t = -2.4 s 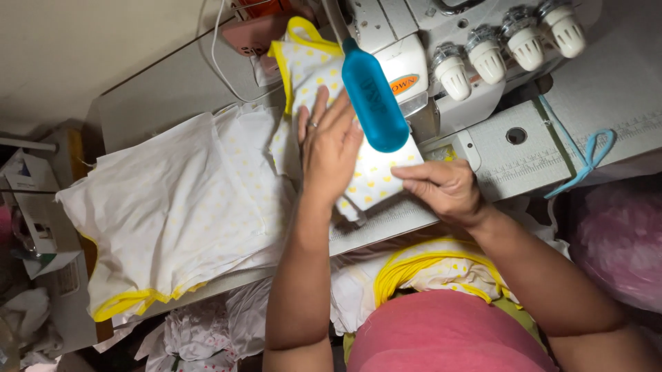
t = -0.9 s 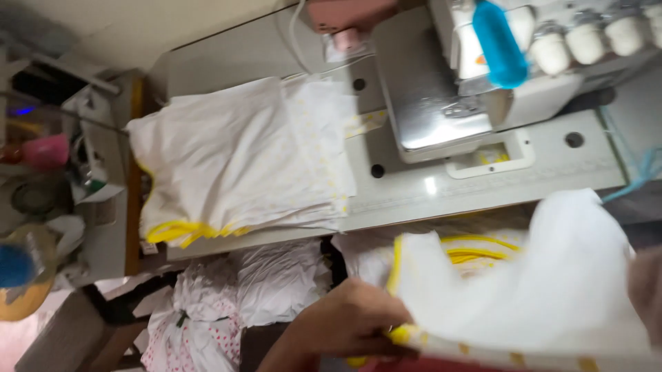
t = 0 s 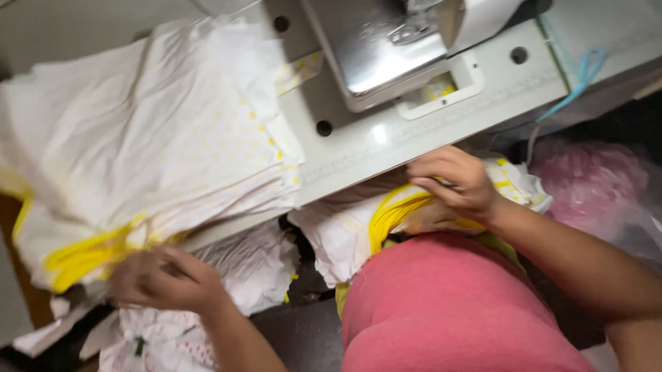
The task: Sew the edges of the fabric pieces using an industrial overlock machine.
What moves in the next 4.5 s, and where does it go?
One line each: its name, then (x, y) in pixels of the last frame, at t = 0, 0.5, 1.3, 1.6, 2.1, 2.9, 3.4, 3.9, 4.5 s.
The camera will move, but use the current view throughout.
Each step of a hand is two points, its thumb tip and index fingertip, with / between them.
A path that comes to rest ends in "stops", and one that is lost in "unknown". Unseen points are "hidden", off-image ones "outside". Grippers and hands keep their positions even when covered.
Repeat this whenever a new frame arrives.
white yellow-dotted garment with yellow trim: (383, 212) (458, 189) (412, 234) (360, 187) (338, 181) (336, 168) (341, 173) (339, 178) (327, 180)
left hand: (166, 252)/(161, 241) (401, 207)/(414, 191) (331, 260)/(330, 264) (291, 118)/(289, 114) (340, 187)/(322, 186) (371, 179)/(374, 182) (438, 171)/(435, 156) (413, 168)/(411, 165) (417, 167)/(411, 164)
right hand: (415, 179)/(414, 174) (525, 208)/(524, 204) (513, 223)/(507, 217) (435, 148)/(433, 143) (428, 135)/(427, 132) (384, 189)/(396, 181) (434, 178)/(435, 169) (436, 140)/(449, 137) (426, 158)/(423, 149)

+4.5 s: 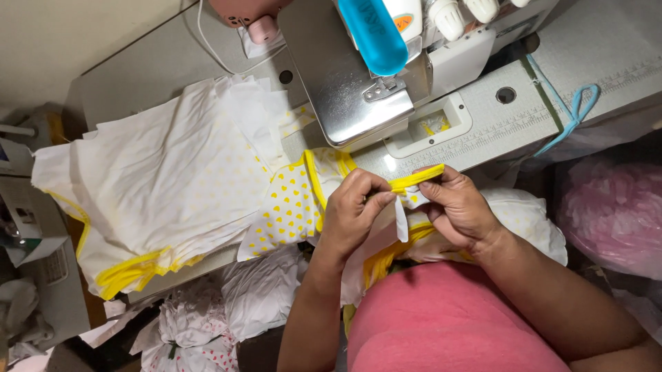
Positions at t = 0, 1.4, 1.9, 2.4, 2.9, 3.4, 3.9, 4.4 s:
white yellow-dotted garment with yellow trim: (321, 202) (322, 207) (321, 205) (332, 211) (309, 243) (271, 164) (266, 154) (262, 149)
left hand: (394, 193)/(390, 190) (396, 186)/(392, 191) (395, 214)/(391, 215) (388, 242)/(390, 244) (296, 175)/(288, 186) (377, 100)/(362, 97) (384, 87)/(368, 93) (365, 85)/(366, 92)
right hand: (420, 182)/(417, 173) (404, 255)/(405, 213) (398, 227)/(403, 223) (429, 228)/(436, 218) (332, 238)/(306, 237) (383, 134)/(371, 129) (392, 125)/(379, 123) (397, 120)/(387, 116)

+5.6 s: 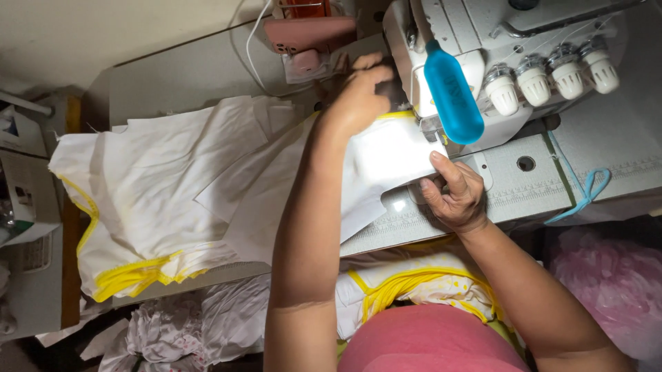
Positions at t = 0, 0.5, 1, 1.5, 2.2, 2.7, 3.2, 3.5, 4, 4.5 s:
white yellow-dotted garment with yellow trim: (295, 186) (299, 187) (296, 202) (292, 205) (470, 267) (471, 264) (502, 274) (451, 294) (389, 277) (392, 235)
left hand: (386, 102)/(397, 74) (420, 180)/(405, 183) (411, 166)/(406, 144) (392, 149)/(391, 127) (493, 226)/(491, 205) (465, 261)/(443, 251) outside (416, 285)/(421, 284) (370, 202)/(347, 158) (402, 210)/(419, 200)
right hand: (425, 180)/(436, 156) (432, 182)/(432, 165) (525, 177)/(522, 183) (479, 201)/(472, 193) (470, 205)/(489, 169) (487, 220)/(490, 224) (519, 190)/(529, 180) (502, 237)/(502, 226) (426, 232)/(419, 221) (426, 214)/(423, 199)

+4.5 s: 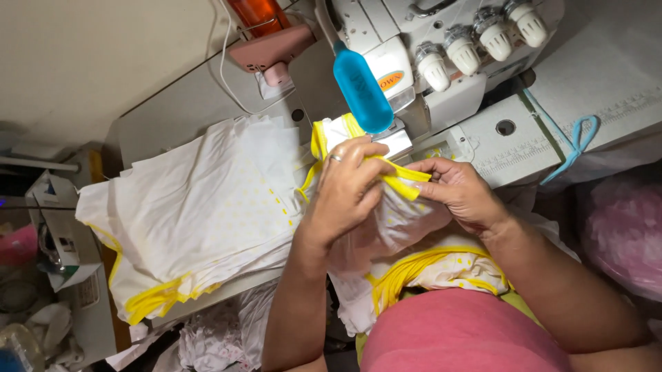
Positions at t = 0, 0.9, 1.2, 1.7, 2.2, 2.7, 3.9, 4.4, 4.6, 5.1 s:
white yellow-dotted garment with yellow trim: (378, 212) (374, 227) (343, 232) (350, 186) (346, 196) (359, 192) (350, 189) (352, 188) (349, 185) (358, 185)
left hand: (379, 186)/(392, 174) (375, 205)/(379, 204) (285, 186)/(289, 188) (387, 145)/(377, 144) (382, 147)/(370, 148) (384, 147)/(375, 158) (338, 107)/(336, 68) (353, 114)/(353, 88) (359, 104)/(356, 98) (363, 109)/(351, 75)
right hand: (408, 186)/(405, 174) (416, 214)/(417, 215) (407, 240)/(405, 234) (433, 241)/(440, 231) (400, 178)/(402, 186) (414, 188)/(413, 203) (405, 183)/(406, 186) (406, 179)/(410, 184) stops

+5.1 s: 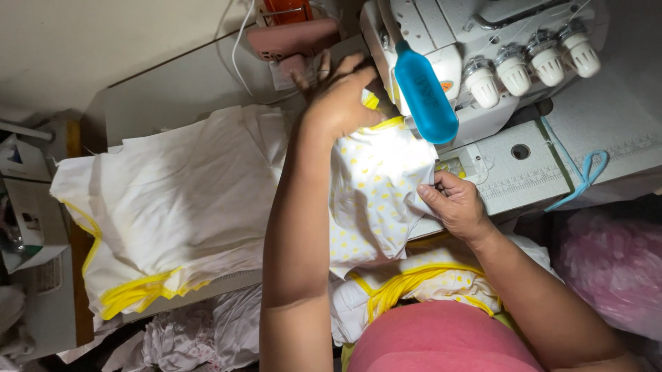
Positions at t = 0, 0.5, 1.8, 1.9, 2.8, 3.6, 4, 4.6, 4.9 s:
white yellow-dotted garment with yellow trim: (367, 191) (367, 186) (387, 165) (385, 168) (373, 181) (367, 201) (377, 201) (355, 179) (353, 176)
left hand: (384, 116)/(376, 81) (379, 94)/(346, 33) (419, 94)/(377, 15) (401, 97)/(395, 53) (400, 139)/(395, 146) (391, 158)/(399, 142) (391, 174)/(400, 162) (435, 248)/(403, 217) (400, 237)/(396, 226)
right hand: (420, 189)/(422, 192) (417, 185)/(418, 189) (439, 174)/(442, 176) (439, 174)/(444, 178) (441, 187)/(442, 186) (409, 165)/(420, 173) (460, 169)/(454, 168) (420, 229)/(423, 219) (418, 233)/(416, 228)

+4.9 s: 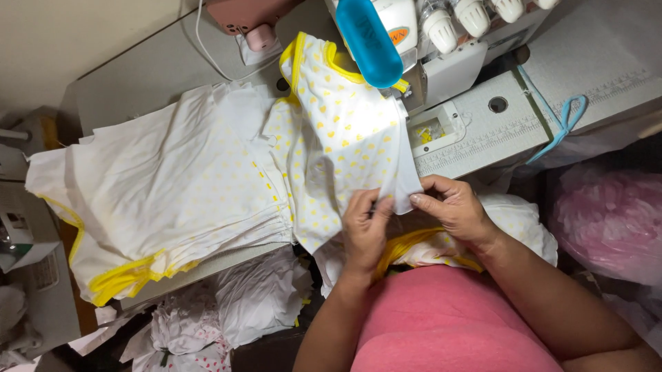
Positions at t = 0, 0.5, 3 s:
white yellow-dotted garment with yellow trim: (341, 145) (348, 151) (283, 191)
left hand: (393, 200)/(388, 190) (436, 216)/(438, 219) (39, 252)/outside
right hand: (412, 197)/(409, 192) (440, 223)/(425, 199) (419, 100)/(412, 95)

